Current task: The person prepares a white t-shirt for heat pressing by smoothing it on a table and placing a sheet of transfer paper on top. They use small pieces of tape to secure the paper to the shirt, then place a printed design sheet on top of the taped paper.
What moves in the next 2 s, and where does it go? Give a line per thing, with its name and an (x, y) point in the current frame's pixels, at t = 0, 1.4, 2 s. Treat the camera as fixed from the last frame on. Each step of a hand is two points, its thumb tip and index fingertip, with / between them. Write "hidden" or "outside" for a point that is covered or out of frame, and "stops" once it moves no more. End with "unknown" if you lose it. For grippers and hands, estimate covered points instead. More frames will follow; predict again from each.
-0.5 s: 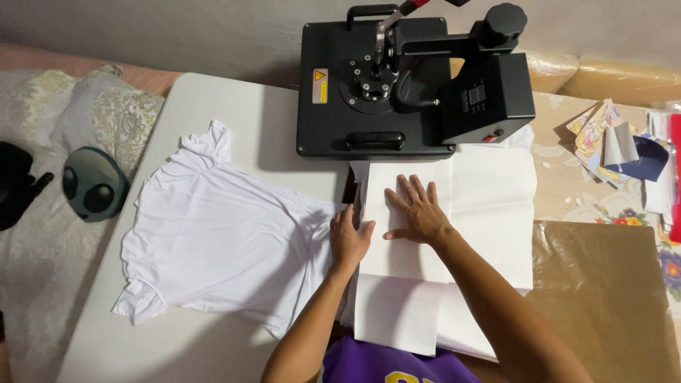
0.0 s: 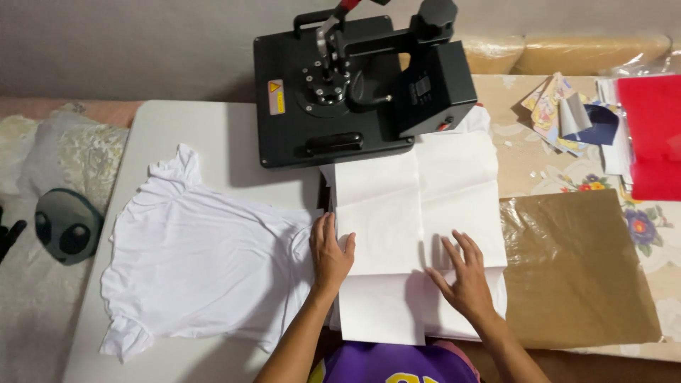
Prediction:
left hand: (352, 234)/(331, 214) (529, 290)/(527, 274) (534, 294)/(532, 281)
right hand: (429, 271)/(442, 238) (675, 252)/(680, 247) (676, 259)/(671, 243)

